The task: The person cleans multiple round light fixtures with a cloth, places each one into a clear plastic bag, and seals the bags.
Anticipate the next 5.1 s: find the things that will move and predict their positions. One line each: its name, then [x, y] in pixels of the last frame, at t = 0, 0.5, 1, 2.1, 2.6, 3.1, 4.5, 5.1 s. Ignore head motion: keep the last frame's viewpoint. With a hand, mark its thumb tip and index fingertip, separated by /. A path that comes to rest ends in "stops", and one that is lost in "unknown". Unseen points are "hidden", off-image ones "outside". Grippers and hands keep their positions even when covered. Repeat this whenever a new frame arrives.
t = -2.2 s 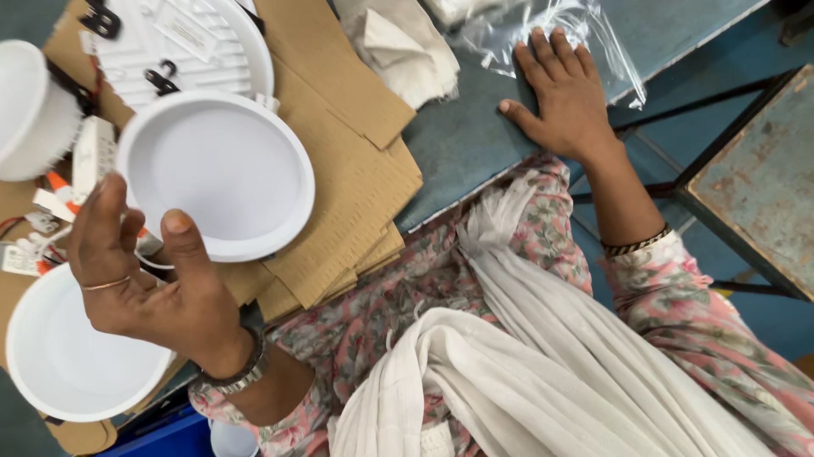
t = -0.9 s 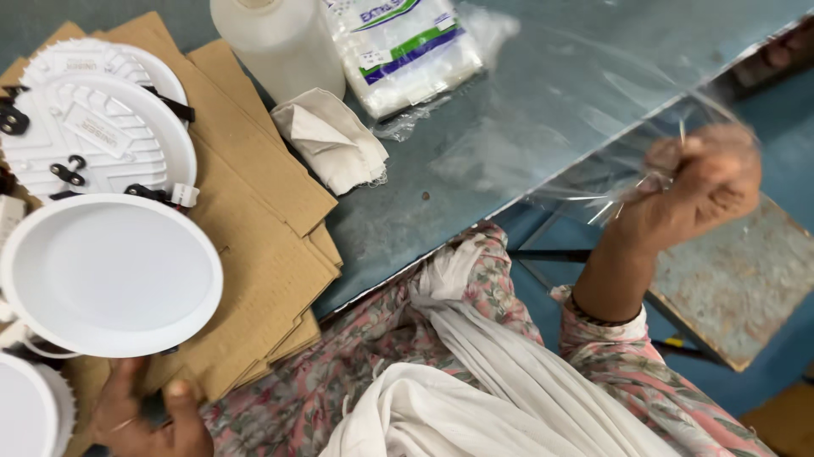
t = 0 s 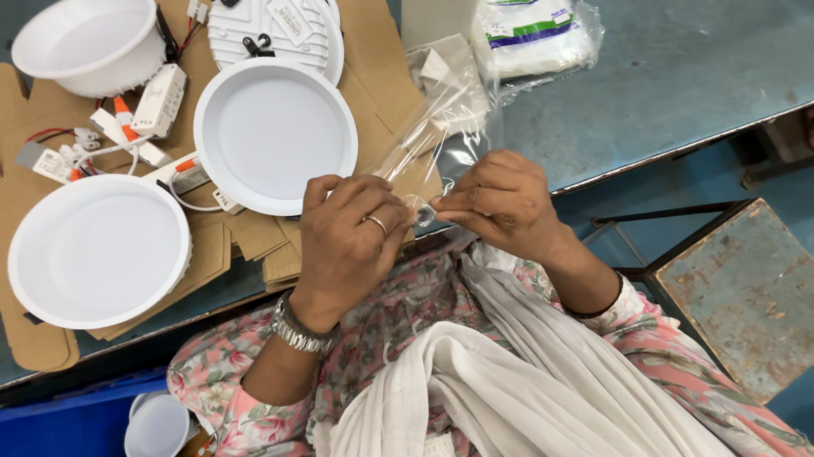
round white light fixture: [276, 136] [276, 136] [276, 136] [276, 136] [276, 136] [276, 136] outside [398, 150]
clear plastic bag: [439, 140] [450, 152] [458, 155] [411, 181] [368, 168] [24, 126] outside [62, 50]
left hand: [407, 219]/[406, 212] [424, 228]/[428, 215] [441, 232]/[437, 235] [362, 159]/[339, 110] [307, 116]/[292, 88] outside [88, 147]/outside [89, 144]/[60, 72]
right hand: [439, 219]/[442, 203] [439, 242]/[463, 214] [436, 263]/[451, 226] [396, 275]/[393, 275] [368, 270]/[366, 271] [278, 134]/[260, 103] [454, 121]/[372, 84] [424, 120]/[383, 117]

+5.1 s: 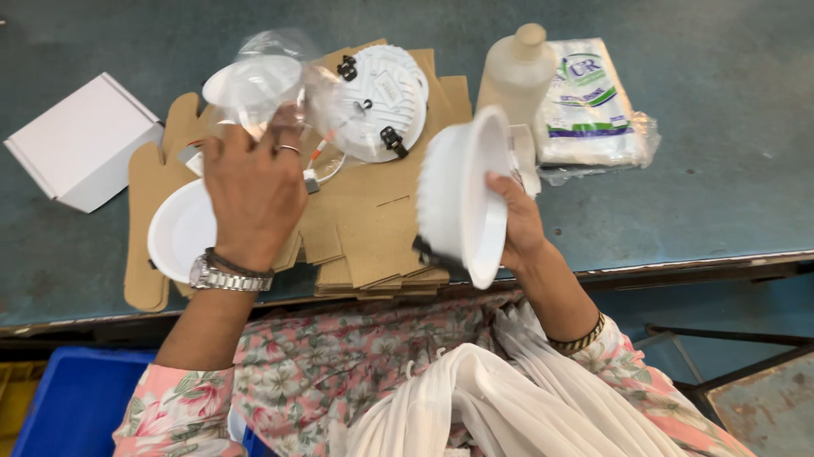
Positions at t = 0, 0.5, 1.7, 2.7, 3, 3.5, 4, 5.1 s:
round white light fixture: [468, 197] [399, 242] [442, 146] [586, 133] [661, 131] [698, 137] stops
clear plastic bag: [290, 95] [331, 87] [434, 120] [565, 163] [637, 164] [698, 173] stops
left hand: [278, 149]/[282, 107] [305, 191]/[313, 171] [452, 277]/[487, 223] [498, 305]/[543, 287] [554, 301]/[584, 261] [485, 322]/[499, 290] [475, 327]/[481, 294] [475, 320]/[481, 292]
right hand: [492, 178]/[460, 174] [416, 221]/[390, 223] [464, 213]/[480, 173] [570, 188]/[640, 163] [666, 168]/[721, 163] [604, 253]/[602, 249] [613, 154]/[599, 149] [609, 165]/[617, 161]

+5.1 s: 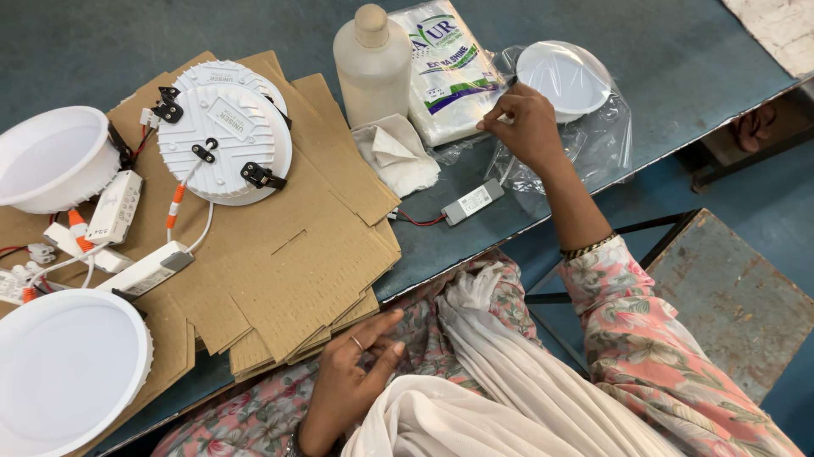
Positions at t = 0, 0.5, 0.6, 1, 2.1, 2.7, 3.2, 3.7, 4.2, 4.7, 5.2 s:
clear plastic bag: hidden [466, 96] [467, 97] [416, 134] [257, 251] [273, 234] [274, 228] [261, 247] [278, 248] [283, 258] [284, 263]
clear plastic bag: hidden hidden hidden hidden [356, 146] [369, 128] [343, 156] stops
left hand: [400, 348]/[397, 313] [417, 232]/[425, 195] [433, 208]/[442, 166] [453, 188]/[460, 156] [179, 345]/[168, 304] [288, 316]/[286, 301] [313, 303]/[306, 294] [303, 330]/[294, 327] [290, 323]/[283, 323] [320, 333]/[305, 343] [293, 329]/[293, 324]
right hand: [482, 124]/[489, 118] [490, 57]/[508, 62] [488, 46]/[506, 52] unknown

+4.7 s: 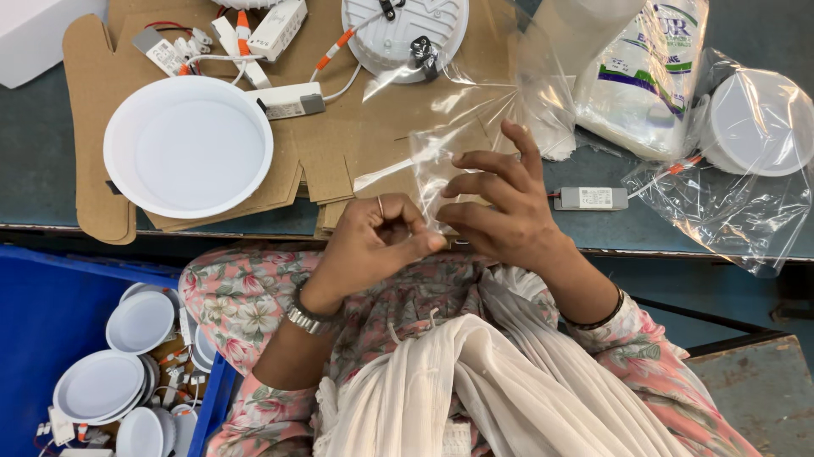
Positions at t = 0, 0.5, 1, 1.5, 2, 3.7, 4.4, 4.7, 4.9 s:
round white light fixture: [187, 147] [187, 147] [187, 147] [187, 147] [187, 147] [187, 147] [208, 159] [198, 162] [200, 182]
clear plastic bag: [439, 152] [433, 158] [410, 166] [413, 177] [401, 145] hidden [216, 267] [200, 260] [222, 268]
clear plastic bag: [541, 89] [541, 89] [541, 89] [541, 89] [541, 89] [541, 89] [557, 85] [542, 98] [542, 98]
left hand: [434, 237]/[413, 239] [405, 222]/[405, 218] [414, 235]/[402, 237] [376, 235]/[372, 240] [381, 245]/[391, 231] unknown
right hand: [437, 222]/[439, 210] [435, 230]/[436, 225] [416, 269]/[416, 228] [429, 244]/[434, 242] [420, 242]/[412, 249] [475, 180]/[466, 175] [596, 142]/[582, 137] [593, 102]/[596, 98] [564, 98]/[576, 88]

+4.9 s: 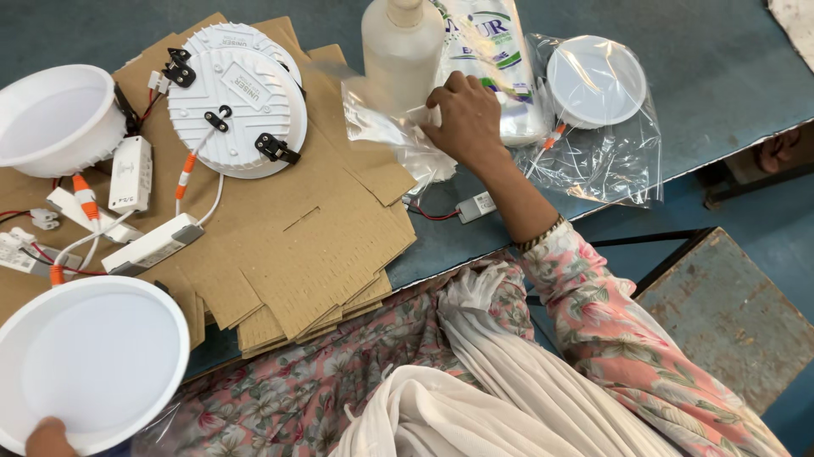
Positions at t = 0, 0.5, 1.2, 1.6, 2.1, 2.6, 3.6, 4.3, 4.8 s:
round white light fixture: [86, 366] [196, 322] [285, 247] [274, 253] [298, 260] [278, 254] [307, 252] [290, 257] [295, 265]
clear plastic bag: [159, 429] [187, 402] [149, 343] [135, 351] [111, 342] [120, 356] [151, 342] [155, 354] [138, 363]
white cleaning cloth: [420, 150] [477, 90] [312, 135] [313, 224] [216, 224] [310, 231] [272, 156] [263, 163] [243, 219]
left hand: [53, 398]/[45, 379] [143, 334]/[133, 331] [227, 270]/[224, 264] [220, 258]/[201, 232] [249, 245]/[242, 239] [234, 246]/[218, 219] [237, 248]/[223, 222] [219, 257]/[199, 229] [228, 253]/[208, 225]
right hand: [427, 119]/[433, 107] [507, 66]/[519, 54] [339, 201]/[316, 180] [355, 314]/[321, 292] [323, 191]/[288, 245] [358, 290]/[329, 280] [281, 199]/[258, 173] [341, 120]/[270, 94] [252, 201]/[252, 186]

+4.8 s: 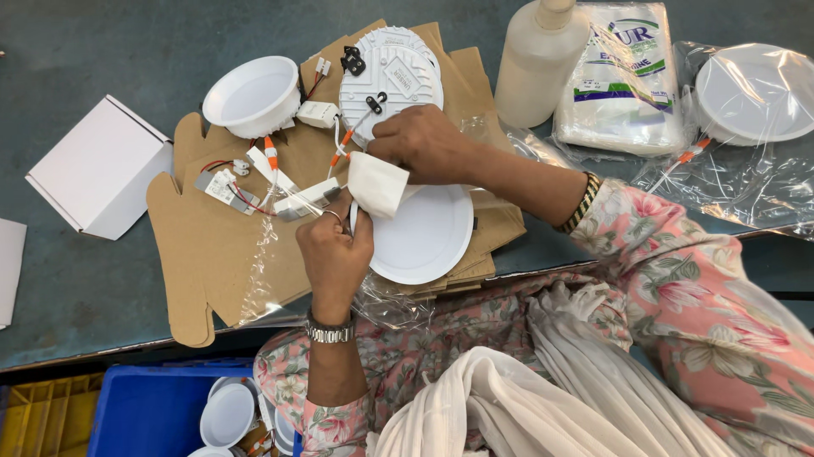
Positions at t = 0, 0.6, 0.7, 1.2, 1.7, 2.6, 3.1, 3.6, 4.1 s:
round white light fixture: [412, 223] [423, 227] [422, 228] [414, 215] [417, 226] [426, 220] [392, 217] stops
clear plastic bag: [293, 277] [298, 270] [298, 270] [295, 271] [289, 271] [300, 262] [298, 284] [322, 305] [198, 354]
white cleaning cloth: [378, 183] [392, 177] [392, 177] [445, 175] [374, 188] [410, 158] [508, 199] [368, 116] [274, 144]
left hand: [363, 209]/[352, 184] [377, 210]/[370, 185] [375, 208]/[368, 184] [362, 214]/[353, 187] [366, 210]/[356, 191] [378, 202]/[375, 186] [344, 214]/[336, 198] [258, 293]/[233, 271] [136, 412]/[101, 382]
right hand: [386, 170]/[389, 157] [402, 180]/[403, 157] [401, 182]/[404, 158] [448, 171]/[460, 171] [384, 184]/[364, 167] [424, 167]/[415, 131] [489, 173]/[514, 197] [351, 94]/[365, 98] [392, 157]/[417, 153]

